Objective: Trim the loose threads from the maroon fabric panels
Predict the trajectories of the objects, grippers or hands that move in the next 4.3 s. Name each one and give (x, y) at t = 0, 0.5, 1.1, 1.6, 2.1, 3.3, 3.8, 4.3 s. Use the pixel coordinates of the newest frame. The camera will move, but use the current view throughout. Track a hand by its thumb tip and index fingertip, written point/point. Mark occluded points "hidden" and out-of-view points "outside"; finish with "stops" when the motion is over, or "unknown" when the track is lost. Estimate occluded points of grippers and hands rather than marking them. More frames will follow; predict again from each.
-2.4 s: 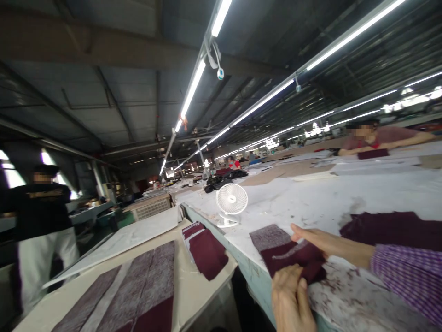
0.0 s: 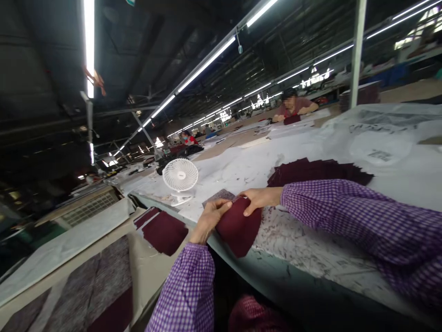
maroon fabric panel: (240, 226) (248, 227) (250, 227) (250, 228) (246, 228) (245, 229) (245, 232) (245, 227)
left hand: (232, 204)/(234, 205) (237, 206)/(242, 203) (239, 206)/(247, 207) (238, 207)/(246, 207) (226, 215)/(233, 216) (213, 223)/(218, 225) (222, 230)/(221, 212) (218, 239)/(218, 223)
right hand: (244, 219)/(235, 207) (250, 202)/(245, 197) (252, 202)/(246, 203) (249, 203)/(246, 207) (253, 205)/(244, 210) (240, 208)/(222, 219) (237, 213)/(225, 223) (240, 216)/(232, 212)

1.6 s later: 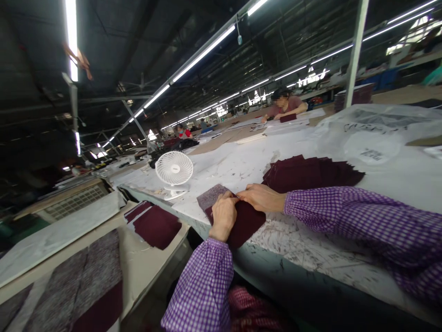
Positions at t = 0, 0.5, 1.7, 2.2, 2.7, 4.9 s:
left hand: (234, 201)/(242, 201) (221, 209)/(228, 210) (208, 218)/(213, 219) (218, 224)/(216, 206) (213, 233)/(213, 217) (161, 205)/(166, 204)
right hand: (245, 198)/(241, 202) (249, 200)/(240, 205) (236, 203)/(217, 213) (232, 207)/(220, 217) (235, 210)/(227, 206) (226, 213)/(220, 209)

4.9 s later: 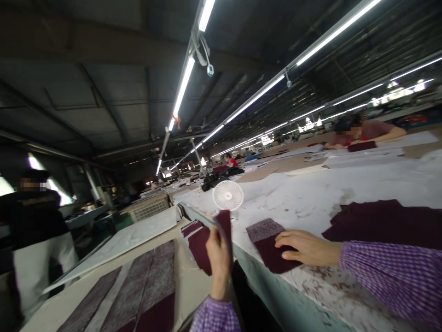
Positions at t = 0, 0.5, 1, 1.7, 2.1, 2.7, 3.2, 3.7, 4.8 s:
maroon fabric panel: (224, 232) (245, 237) (273, 244) (282, 263) (295, 271) (303, 279) (304, 278) (300, 278) (297, 277)
left hand: (222, 228)/(225, 229) (235, 239)/(240, 240) (275, 266)/(279, 264) (244, 222)/(264, 237) (280, 238)/(283, 238) (291, 245)/(300, 249) (291, 246)/(299, 250) (273, 251)/(282, 256) (259, 258)/(264, 261)
right hand: (283, 255)/(275, 249) (270, 229)/(279, 277) (267, 229)/(258, 241) (280, 246)/(264, 219) (294, 251)/(283, 228) (310, 248)/(303, 248) (307, 249)/(298, 250) (310, 251)/(292, 250) (292, 249)/(267, 255)

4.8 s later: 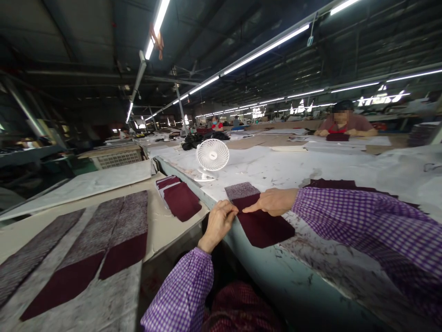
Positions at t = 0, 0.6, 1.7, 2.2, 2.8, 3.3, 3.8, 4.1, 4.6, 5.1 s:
maroon fabric panel: hidden hidden (257, 207) (251, 200) (256, 202) (261, 203) (260, 207) (263, 218) (267, 229) (269, 228)
left hand: (236, 211)/(240, 214) (243, 222)/(248, 209) (255, 216)/(253, 208) (238, 193)/(240, 193) unknown
right hand: (267, 207)/(243, 210) (259, 216)/(253, 205) (277, 215)/(265, 210) (258, 197)/(264, 202) (259, 187)/(264, 204) (256, 187)/(246, 199) (262, 208)/(250, 189) (270, 207)/(252, 191) (272, 213)/(258, 198) (280, 207)/(276, 210)

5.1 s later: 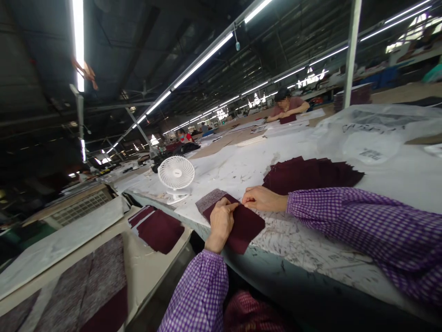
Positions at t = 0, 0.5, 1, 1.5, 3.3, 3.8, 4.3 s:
maroon fabric panel: (244, 228) (244, 228) (242, 228) (242, 230) (242, 228) (257, 207) (273, 184)
left hand: (233, 207)/(241, 205) (233, 207)/(241, 207) (226, 212)/(232, 211) (220, 217)/(225, 218) (215, 234)/(218, 220) (212, 234)/(205, 216) (193, 245)/(192, 231)
right hand: (247, 204)/(245, 207) (245, 201)/(236, 202) (245, 204)/(238, 208) (244, 206)/(234, 211) (244, 202)/(232, 210) unknown

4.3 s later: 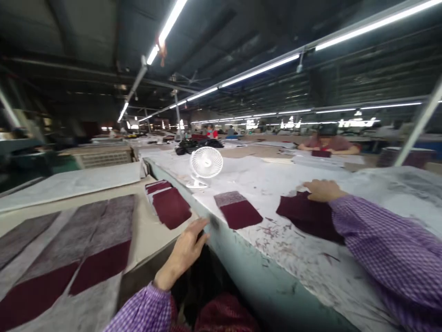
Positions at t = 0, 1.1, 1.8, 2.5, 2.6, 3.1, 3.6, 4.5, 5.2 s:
maroon fabric panel: (241, 215) (240, 216) (242, 221) (247, 219) (246, 218) (248, 215) (265, 191) (280, 183) (262, 190)
stack of grey and maroon fabric pieces: (237, 208) (237, 208) (237, 208) (236, 207) (235, 207) (234, 210) (239, 210) (245, 203) (247, 209)
left hand: (209, 232)/(211, 219) (233, 219)/(236, 218) (242, 232)/(241, 234) (244, 231)/(244, 234) (245, 231)/(244, 235) (236, 221)/(238, 225) (237, 221)/(244, 221) (240, 216)/(245, 217) (261, 217)/(262, 211)

